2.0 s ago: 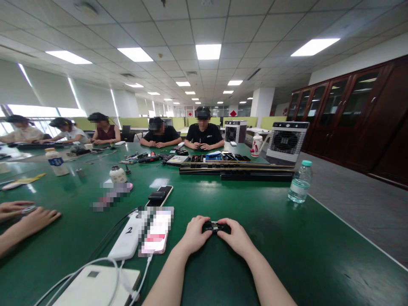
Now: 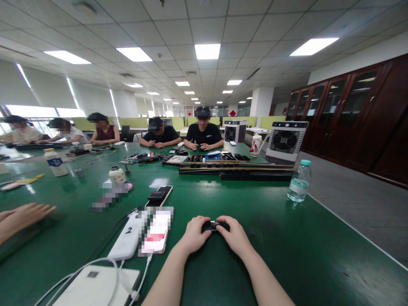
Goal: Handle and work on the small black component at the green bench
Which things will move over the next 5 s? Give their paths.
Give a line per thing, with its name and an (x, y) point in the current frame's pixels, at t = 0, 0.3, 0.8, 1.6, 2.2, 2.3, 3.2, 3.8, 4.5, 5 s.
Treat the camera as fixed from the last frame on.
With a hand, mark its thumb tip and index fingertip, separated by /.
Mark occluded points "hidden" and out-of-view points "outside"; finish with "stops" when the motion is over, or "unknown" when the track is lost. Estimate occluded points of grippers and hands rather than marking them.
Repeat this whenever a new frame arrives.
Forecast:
small dark insert piece: (215, 223) (220, 217) (228, 212) (226, 214) (216, 222) stops
right hand: (219, 226)/(216, 221) (222, 221)/(220, 215) (229, 214)/(228, 208) (228, 217)/(225, 209) (219, 225)/(215, 218) (218, 225)/(214, 220) (217, 231)/(213, 226) (218, 234)/(214, 225) stops

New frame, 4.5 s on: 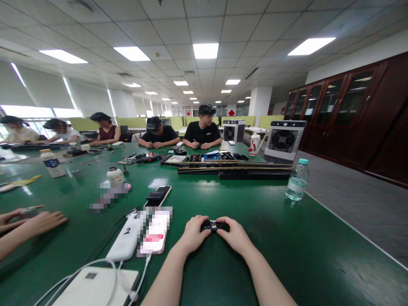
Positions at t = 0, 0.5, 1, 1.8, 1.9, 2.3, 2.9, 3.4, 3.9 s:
small dark insert piece: (214, 223) (214, 223) (215, 222) (213, 223) (213, 223) (213, 223) (213, 223) (214, 221) (225, 211)
right hand: (219, 231)/(216, 222) (219, 230)/(215, 223) (218, 230)/(215, 223) (216, 230)/(215, 223) (216, 230)/(214, 224) (215, 230)/(213, 224) (215, 229)/(213, 225) (217, 224)/(215, 221) (226, 214)/(225, 210)

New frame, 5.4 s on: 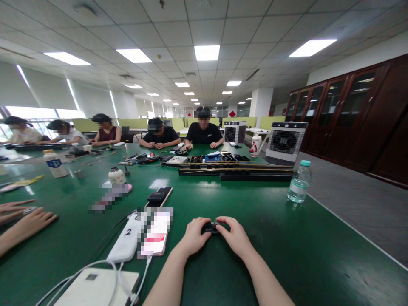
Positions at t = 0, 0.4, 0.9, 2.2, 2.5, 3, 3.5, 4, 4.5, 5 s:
small dark insert piece: (215, 224) (214, 226) (215, 224) (215, 224) (215, 225) (215, 225) (215, 225) (215, 225) (217, 224) (224, 217)
right hand: (218, 225)/(216, 220) (216, 232)/(213, 228) (221, 232)/(218, 223) (221, 232)/(217, 224) (220, 231)/(217, 224) (217, 232)/(216, 225) (217, 233)/(216, 227) (218, 232)/(216, 227) (220, 228)/(217, 223) (226, 219)/(224, 214)

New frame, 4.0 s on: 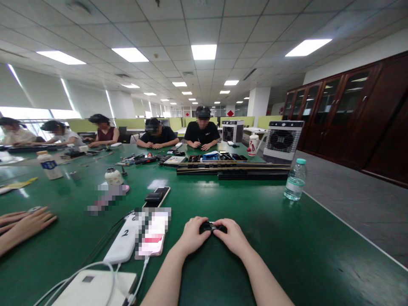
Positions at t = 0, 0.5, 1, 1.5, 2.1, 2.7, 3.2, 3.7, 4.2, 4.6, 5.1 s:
small dark insert piece: (212, 224) (214, 223) (222, 216) (226, 212) (226, 212) (214, 222) stops
right hand: (215, 231)/(213, 226) (217, 227)/(215, 222) (223, 218)/(221, 213) (227, 214)/(226, 209) (227, 213)/(226, 208) (217, 226)/(214, 220) (214, 229)/(211, 225) (214, 232)/(212, 226) (217, 232)/(214, 225) unknown

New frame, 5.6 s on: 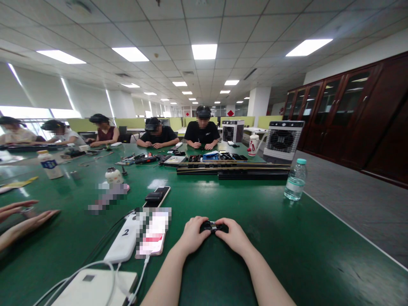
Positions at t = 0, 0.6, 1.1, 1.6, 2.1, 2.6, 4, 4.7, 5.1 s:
small dark insert piece: (213, 224) (214, 224) (213, 223) (213, 224) (213, 224) (213, 224) (228, 210) (213, 222) (212, 223)
right hand: (218, 232)/(215, 225) (218, 232)/(215, 225) (217, 232)/(214, 225) (215, 231)/(214, 225) (216, 232)/(214, 226) (216, 231)/(214, 226) (229, 212)/(229, 207) (217, 225)/(214, 221) (214, 230)/(212, 227)

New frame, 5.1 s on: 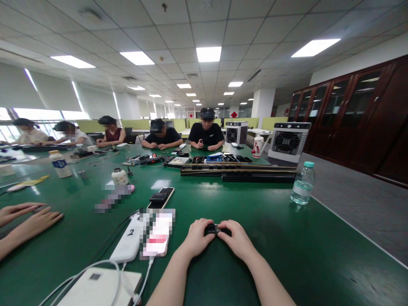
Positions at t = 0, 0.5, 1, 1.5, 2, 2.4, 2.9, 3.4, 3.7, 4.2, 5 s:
small dark insert piece: (216, 226) (217, 226) (217, 226) (217, 227) (218, 226) (217, 226) (217, 225) (217, 225) (217, 225) (218, 225) (230, 214)
right hand: (219, 233)/(217, 230) (220, 235)/(217, 229) (224, 236)/(219, 228) (223, 235)/(219, 227) (222, 234)/(219, 227) (221, 233)/(219, 228) (221, 233)/(219, 228) (220, 233)/(219, 228) (220, 232)/(218, 228) (221, 231)/(219, 227) (231, 216)/(230, 211)

